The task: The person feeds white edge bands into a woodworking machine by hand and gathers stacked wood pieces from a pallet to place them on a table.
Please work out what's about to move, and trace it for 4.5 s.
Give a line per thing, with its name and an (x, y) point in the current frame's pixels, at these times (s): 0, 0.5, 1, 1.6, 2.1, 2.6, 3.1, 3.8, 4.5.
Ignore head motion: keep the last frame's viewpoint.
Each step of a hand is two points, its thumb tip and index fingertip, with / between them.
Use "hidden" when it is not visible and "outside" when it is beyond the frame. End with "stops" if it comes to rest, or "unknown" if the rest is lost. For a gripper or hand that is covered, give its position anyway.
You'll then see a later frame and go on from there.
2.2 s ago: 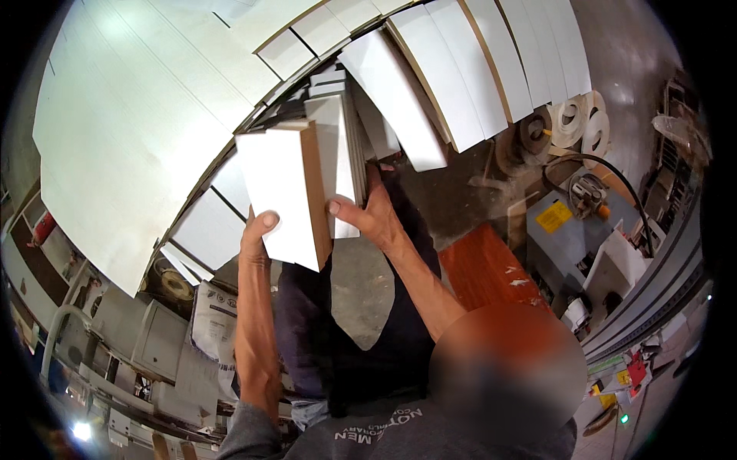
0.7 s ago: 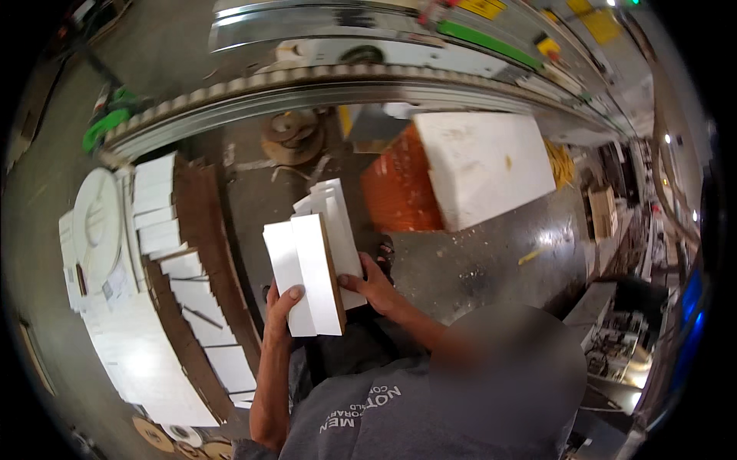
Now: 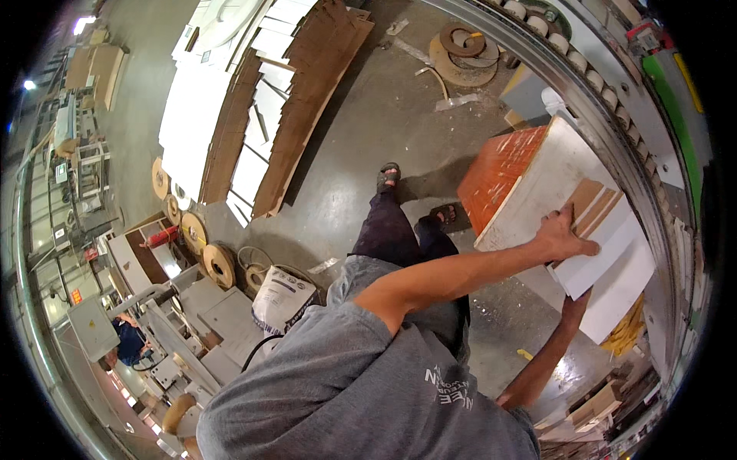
stack of white wood strips: (593, 236) (578, 224) (586, 228) (578, 226) (589, 239) stops
white wood strip: hidden hidden hidden (556, 166) (558, 172) (538, 153) (545, 165) (525, 136) outside
left hand: (592, 255)/(566, 212) (584, 242)/(559, 193) (572, 239)/(567, 220) (545, 208)/(541, 182) (543, 216)/(541, 186) (521, 191)/(524, 166) (533, 209)/(535, 181) (512, 178)/(515, 141) outside
right hand: (570, 282)/(585, 270) (583, 261)/(580, 253) (596, 277)/(598, 267) (601, 256)/(601, 247) (609, 283)/(604, 265) (607, 283)/(610, 284) (625, 279)/(612, 306) (627, 309)/(631, 312) outside

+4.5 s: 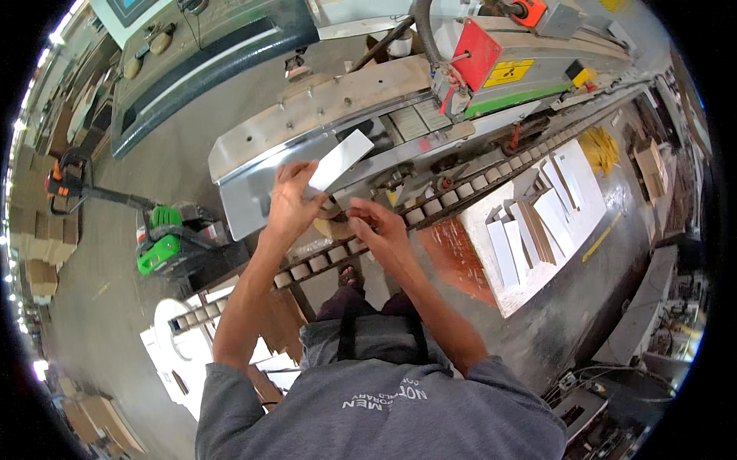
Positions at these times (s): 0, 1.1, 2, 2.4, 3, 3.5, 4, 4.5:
white wood strip: (341, 160) (363, 123) hidden hidden hidden hidden hidden hidden
white wood strip: hidden hidden hidden (545, 210) (378, 144) (345, 128) (351, 128) (394, 111)
left hand: (321, 198)/(318, 165) (329, 150)/(329, 142) (409, 122)/(408, 108) (392, 166)/(393, 151) (356, 179)/(357, 151) (313, 160)/(310, 140) (319, 158)/(317, 143) (364, 137)/(364, 127)
right hand: (354, 223)/(355, 203) (352, 145)/(355, 142) (510, 211)/(526, 186) (539, 231)/(553, 212) (395, 162)/(386, 155) (344, 154)/(355, 140) (342, 156)/(351, 145) (388, 132)/(390, 129)

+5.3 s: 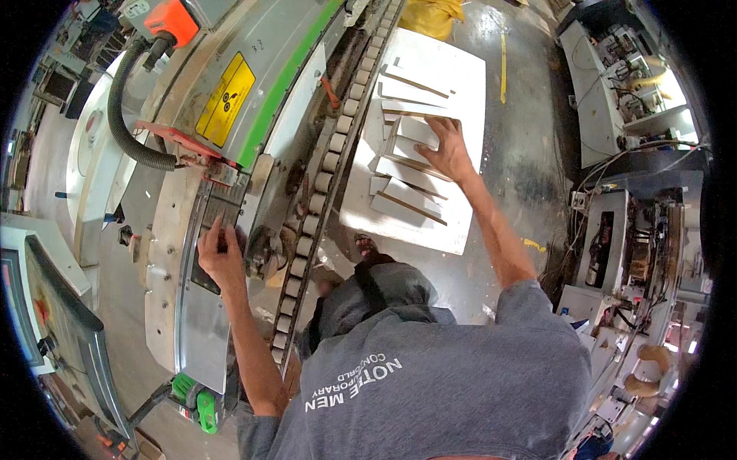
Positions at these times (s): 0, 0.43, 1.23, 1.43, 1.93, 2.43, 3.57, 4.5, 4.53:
white wood strip: (420, 132) (434, 112) (202, 256) (197, 257) (195, 253) (204, 212) hidden hidden hidden
white wood strip: (398, 212) (398, 212) (398, 212) (398, 212) (398, 212) (398, 212) (393, 206) (196, 275) (195, 274)
left hand: (228, 229)/(219, 216) (244, 257)/(230, 244) (211, 293)/(191, 285) (203, 299)/(185, 293) (202, 297)/(189, 291) (210, 250)/(201, 243) (236, 270)/(229, 262) (200, 308)/(185, 303) (200, 310)/(185, 306)
right hand: (419, 147)/(427, 118) (429, 121)/(440, 105) (227, 286)/(224, 262) (212, 285)/(214, 253) (208, 287)/(209, 261) (212, 240)/(215, 232) (409, 220)/(408, 206) (209, 304)/(208, 276) (209, 304)/(208, 276)

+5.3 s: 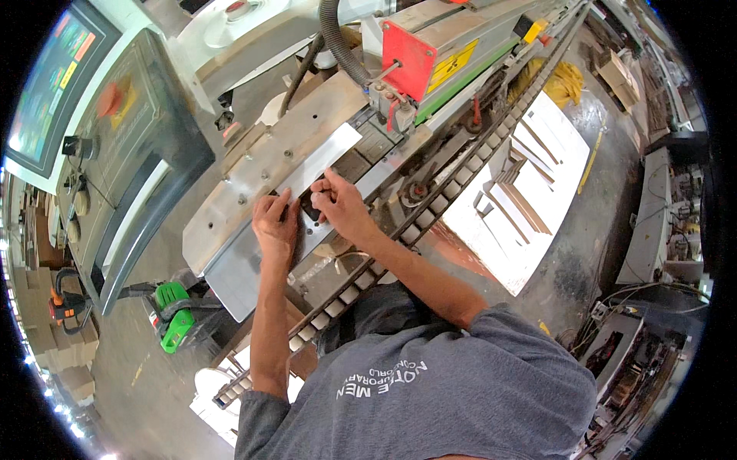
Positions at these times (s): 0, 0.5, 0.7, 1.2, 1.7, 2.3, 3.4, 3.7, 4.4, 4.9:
white wood strip: (318, 162) (358, 130) hidden hidden hidden hidden hidden hidden hidden hidden
white wood strip: (507, 214) (507, 214) (507, 214) (497, 230) (370, 207) (284, 198) (362, 126) hidden hidden hidden
white wood strip: hidden hidden hidden hidden hidden (496, 216) (496, 216) (496, 216) (490, 222) (363, 209)
left hand: (294, 203)/(288, 192) (353, 150)/(347, 140) (358, 137)/(351, 122) (350, 200)/(346, 184) (358, 251)/(346, 222) (267, 237)/(256, 224) (355, 143)/(348, 133) (349, 156)/(345, 142) (368, 227)/(365, 211) (349, 252)/(335, 217)
right hand: (314, 196)/(317, 191) (371, 164)/(373, 138) (426, 207)/(424, 184) (490, 247)/(502, 226) (382, 212)/(372, 198) (287, 236)/(295, 202) (380, 168)/(381, 143) (475, 209)/(479, 190) (472, 227)/(475, 209) (402, 200)/(399, 174)

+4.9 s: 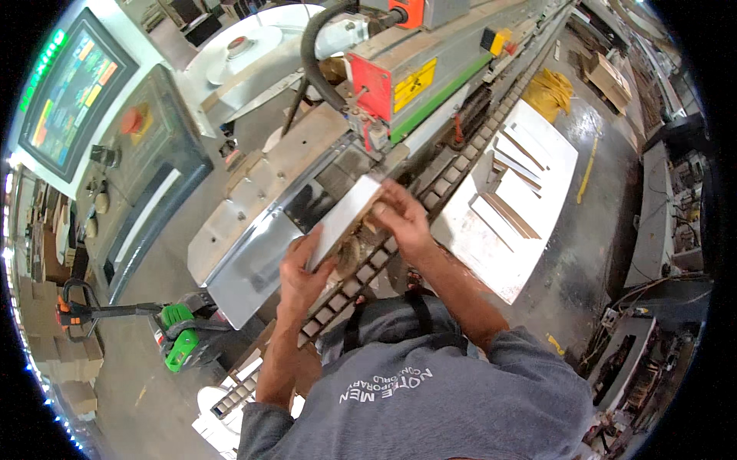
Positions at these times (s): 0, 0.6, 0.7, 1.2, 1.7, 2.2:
white wood strip: (343, 219) (275, 217) (276, 214) (308, 181) (342, 149) hidden
left hand: (335, 261)/(321, 228) (263, 257)/(253, 243) (262, 255)/(253, 243) (287, 220)/(281, 211) (335, 170)/(331, 164) (328, 211)/(327, 201)
right hand: (379, 210)/(377, 187) (279, 245)/(290, 220) (280, 244)/(288, 219) (305, 207)/(310, 203) (365, 190)/(364, 168) (475, 237)/(485, 214)

